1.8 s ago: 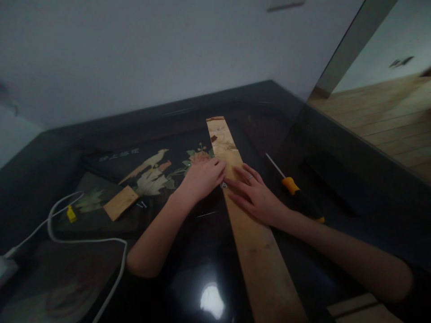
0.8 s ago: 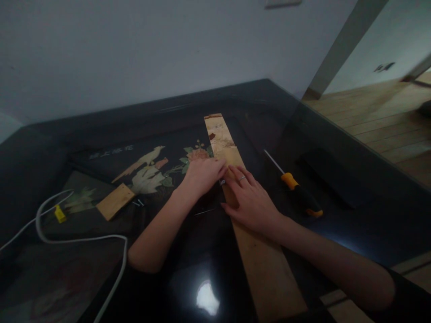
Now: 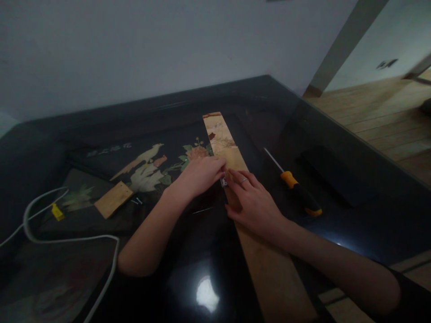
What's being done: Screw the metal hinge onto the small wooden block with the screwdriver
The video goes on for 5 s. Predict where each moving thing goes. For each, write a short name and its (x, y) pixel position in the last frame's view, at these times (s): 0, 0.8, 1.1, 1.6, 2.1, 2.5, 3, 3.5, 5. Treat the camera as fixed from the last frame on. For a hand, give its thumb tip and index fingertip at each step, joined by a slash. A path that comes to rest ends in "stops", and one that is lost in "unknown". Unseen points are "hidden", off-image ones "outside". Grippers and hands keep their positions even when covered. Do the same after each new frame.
small metal hinge: (224, 181) (223, 184) (223, 183) (223, 184) (223, 184) (223, 183) (223, 184) (222, 184) (216, 187)
left hand: (222, 172)/(220, 173) (224, 173)/(220, 173) (222, 173)/(220, 174) (225, 170)/(219, 174) (225, 172)/(218, 176) (223, 175)/(217, 173) (226, 171)/(217, 174) (224, 172)/(218, 176) (228, 218)/(230, 215)
right hand: (227, 204)/(225, 178) (223, 209)/(224, 181) (220, 211)/(224, 180) (220, 211)/(224, 181) (220, 211)/(224, 180) (221, 211)/(224, 181) (221, 211)/(224, 180) (221, 210)/(224, 180) (219, 182)/(226, 183)

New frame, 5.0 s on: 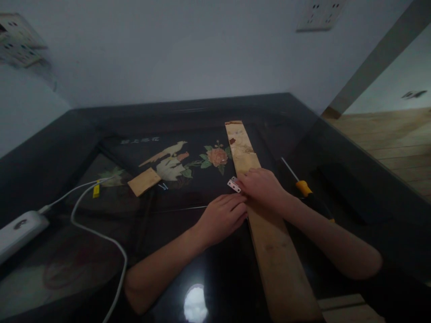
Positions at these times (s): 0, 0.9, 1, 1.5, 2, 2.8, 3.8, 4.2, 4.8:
small metal hinge: (234, 185) (238, 178) (234, 181) (233, 198) (232, 198) (231, 203) (176, 191) (156, 184) (152, 184)
small silver screw: hidden (231, 193) (232, 193) (229, 201) (228, 200) (231, 197) (225, 197) (204, 190) (167, 177)
left hand: (245, 212)/(246, 210) (228, 188)/(229, 196) (228, 185)/(229, 194) (234, 188)/(231, 198) (232, 189)/(229, 200) (234, 190)/(231, 201) (176, 196)/(176, 188) (153, 191)/(152, 177) (138, 186)/(145, 183)
right hand: (237, 181)/(243, 183) (244, 179)/(246, 179) (241, 182)/(244, 182) (240, 192)/(241, 196) (238, 191)/(237, 197) (233, 198)/(234, 189) (230, 205)/(225, 194) (204, 194)/(199, 187) (169, 184)/(161, 182)

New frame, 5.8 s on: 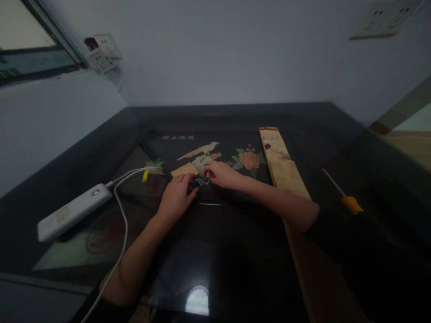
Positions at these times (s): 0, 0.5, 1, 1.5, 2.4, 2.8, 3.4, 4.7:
long wooden plank: (299, 213) (299, 213) (299, 213) (306, 222) (233, 192) (227, 187) stops
yellow and black screwdriver: (354, 207) (354, 207) (354, 207) (354, 207) (354, 207) (354, 207) (354, 206) (199, 153)
left hand: (196, 188)/(197, 180) (201, 189)/(202, 181) (196, 182)/(196, 173) (195, 173)/(196, 165) (209, 182)/(213, 173) (204, 181)/(211, 173) (206, 181)/(209, 179) (196, 175)/(200, 173)
right hand: (212, 177)/(204, 178) (211, 181)/(205, 179) (288, 194)/(282, 182) (288, 233)/(278, 209) (219, 204)/(216, 188) (217, 199)/(213, 180) (354, 228)/(350, 206) (196, 164)/(196, 159)

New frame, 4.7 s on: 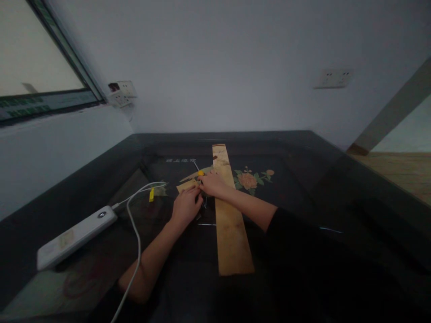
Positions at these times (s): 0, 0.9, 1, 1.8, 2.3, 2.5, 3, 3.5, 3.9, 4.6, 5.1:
yellow and black screwdriver: (202, 175) (203, 174) (203, 174) (203, 174) (203, 174) (202, 177) (195, 168) (184, 160) (186, 177) (187, 173) (192, 175)
left hand: (199, 195)/(203, 194) (206, 195)/(209, 190) (206, 195)/(209, 189) (192, 183)/(197, 174) (193, 180)/(200, 171) (194, 177)/(203, 172) (192, 171)/(193, 168) (188, 163)/(185, 162) (190, 175)/(186, 182) (190, 172)/(188, 178) (193, 174)/(191, 180)
right hand: (199, 185)/(199, 181) (288, 232)/(277, 226) (289, 232)/(278, 227) (288, 234)/(277, 228) (285, 235)/(274, 230) (285, 234)/(275, 230) (287, 234)/(275, 230) (286, 234)/(275, 229) (286, 234)/(274, 229) stops

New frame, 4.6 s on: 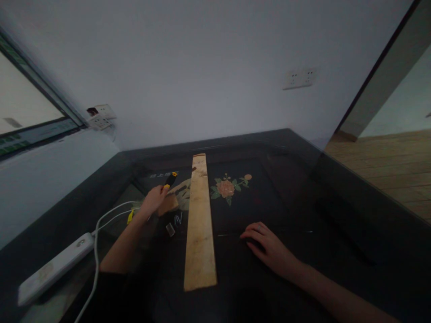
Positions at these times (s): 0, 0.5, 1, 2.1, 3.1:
right hand: (251, 243)/(241, 240) (251, 242)/(241, 241) (251, 243)/(241, 242) (250, 243)/(241, 243) (246, 248)/(246, 255)

